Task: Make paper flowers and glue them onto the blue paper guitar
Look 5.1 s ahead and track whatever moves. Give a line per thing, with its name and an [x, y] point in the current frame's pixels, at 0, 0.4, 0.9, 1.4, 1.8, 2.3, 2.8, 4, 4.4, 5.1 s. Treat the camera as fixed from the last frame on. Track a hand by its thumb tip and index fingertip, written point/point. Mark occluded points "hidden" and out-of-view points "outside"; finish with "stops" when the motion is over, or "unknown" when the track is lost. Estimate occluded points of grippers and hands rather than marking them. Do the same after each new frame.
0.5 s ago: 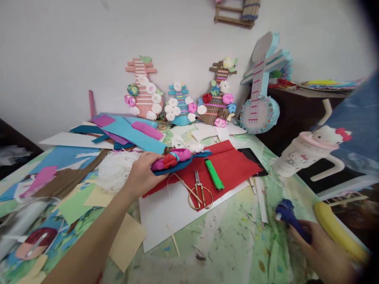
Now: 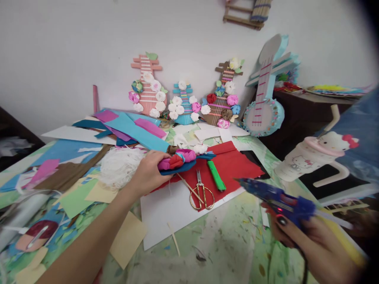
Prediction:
blue hot glue gun: [283, 203] [208, 172] [201, 170] [201, 169] [203, 169] [205, 168] [206, 169] [231, 182] [204, 179] [196, 178]
right hand: [266, 215]/[267, 227] [209, 185]/[216, 194] [201, 183]/[207, 191] [200, 181]/[210, 193] [203, 180]/[213, 192] [205, 180]/[214, 191] [207, 180]/[216, 192] [223, 196]/[232, 216] [200, 193]/[207, 210] [192, 190]/[206, 210]

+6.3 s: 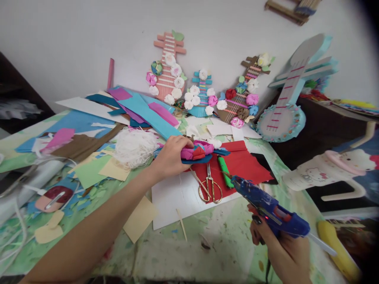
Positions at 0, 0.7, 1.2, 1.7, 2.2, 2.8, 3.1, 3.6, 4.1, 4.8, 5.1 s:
blue hot glue gun: [269, 208] [304, 227] [294, 204] [277, 196] [271, 196] [272, 209] [241, 211] [237, 200] [250, 190] [244, 186] [238, 190]
dark blue paper guitar with flowers: [193, 152] [195, 152] [191, 159] [184, 170] [181, 170] [195, 148] [211, 165] [207, 154] [198, 142] [209, 150] [212, 154]
left hand: [189, 161]/[192, 151] [191, 162]/[193, 154] [197, 181]/[203, 153] [160, 165]/[155, 167] [166, 180]/[152, 172] [170, 157]/[166, 137] [175, 169]/[178, 146] [187, 177]/[177, 130] [187, 161]/[173, 126] [194, 173]/[190, 147] [195, 179]/[196, 150]
right hand: [253, 217]/[250, 217] [278, 229]/[278, 229] [268, 195]/[269, 200] [255, 189]/[258, 191] [248, 192]/[252, 194] [243, 205]/[244, 204] [229, 215]/[229, 212] [227, 205]/[228, 204] [230, 192]/[232, 190] [234, 194]/[233, 191] [230, 198]/[235, 197]

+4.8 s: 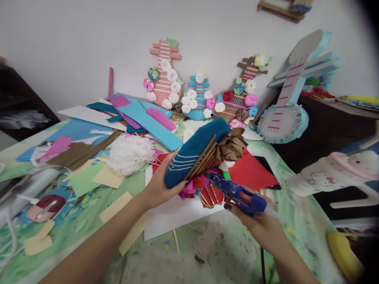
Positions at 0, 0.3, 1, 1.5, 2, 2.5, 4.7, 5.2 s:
blue hot glue gun: [238, 194] [231, 199] [232, 196] [228, 192] [227, 191] [227, 191] hidden [231, 214]
dark blue paper guitar with flowers: [201, 155] [204, 160] [208, 165] [208, 166] [207, 165] [207, 165] [200, 152] [203, 151]
left hand: [185, 180]/[181, 153] [186, 186]/[186, 156] [186, 191]/[190, 160] [183, 192]/[191, 163] [183, 191]/[191, 163] [183, 191]/[191, 163] [180, 174]/[180, 161] [181, 176]/[181, 159]
right hand: [226, 203]/[227, 200] [222, 208]/[228, 206] [229, 203]/[236, 206] [226, 199]/[229, 201] stops

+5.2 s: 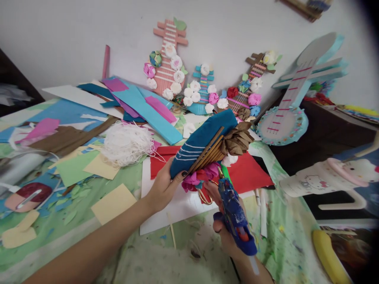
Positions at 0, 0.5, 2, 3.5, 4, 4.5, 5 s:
blue hot glue gun: [234, 213] [235, 204] [224, 189] [244, 204] [298, 244] [299, 235] [287, 230]
dark blue paper guitar with flowers: [207, 148] [213, 154] [215, 155] [212, 152] [209, 152] [196, 144] [186, 143]
left hand: [184, 172]/[183, 154] [175, 172]/[189, 164] [186, 190]/[194, 170] [184, 182]/[190, 168] [183, 178]/[187, 166] [179, 169]/[173, 150] [172, 163]/[165, 144]
right hand: [206, 217]/[214, 201] [222, 210]/[222, 207] [217, 196]/[224, 197] [232, 208]/[238, 209] [274, 242]/[270, 234] [287, 239]/[296, 241] [284, 231]/[290, 238]

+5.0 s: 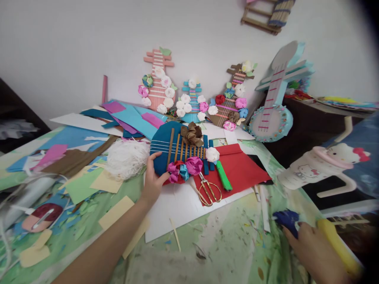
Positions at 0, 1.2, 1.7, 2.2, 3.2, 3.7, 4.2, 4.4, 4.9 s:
blue hot glue gun: [289, 222] [291, 231] stops
dark blue paper guitar with flowers: [181, 150] [179, 165] [177, 169] [177, 161] [174, 158] [167, 149] [172, 156] stops
left hand: [169, 170]/[162, 154] [165, 186]/[162, 169] [171, 183]/[168, 168] [173, 187]/[166, 165] [175, 189]/[165, 164] [170, 184]/[163, 163] [173, 186]/[164, 164] stops
right hand: [285, 223]/[293, 230] [189, 189]/[183, 188] [189, 189]/[184, 191] [193, 184]/[186, 183] [198, 183]/[189, 180] [202, 179]/[204, 173] [199, 179]/[201, 174] [201, 179]/[201, 174] [206, 181]/[201, 172]

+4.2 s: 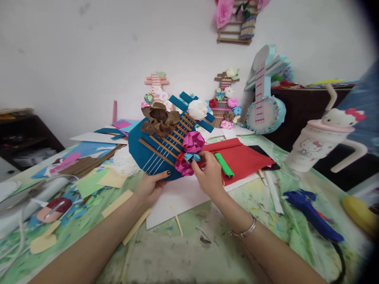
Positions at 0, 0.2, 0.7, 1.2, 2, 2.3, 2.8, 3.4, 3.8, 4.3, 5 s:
right hand: [195, 161]/[196, 157] [196, 161]/[196, 157] [201, 162]/[196, 154] [196, 159]/[196, 156] [200, 161]/[198, 161] [201, 162]/[197, 159] [198, 161]/[197, 152] [190, 164]/[188, 160] [187, 170]/[185, 162] [191, 167]/[191, 158] [195, 163]/[196, 156]

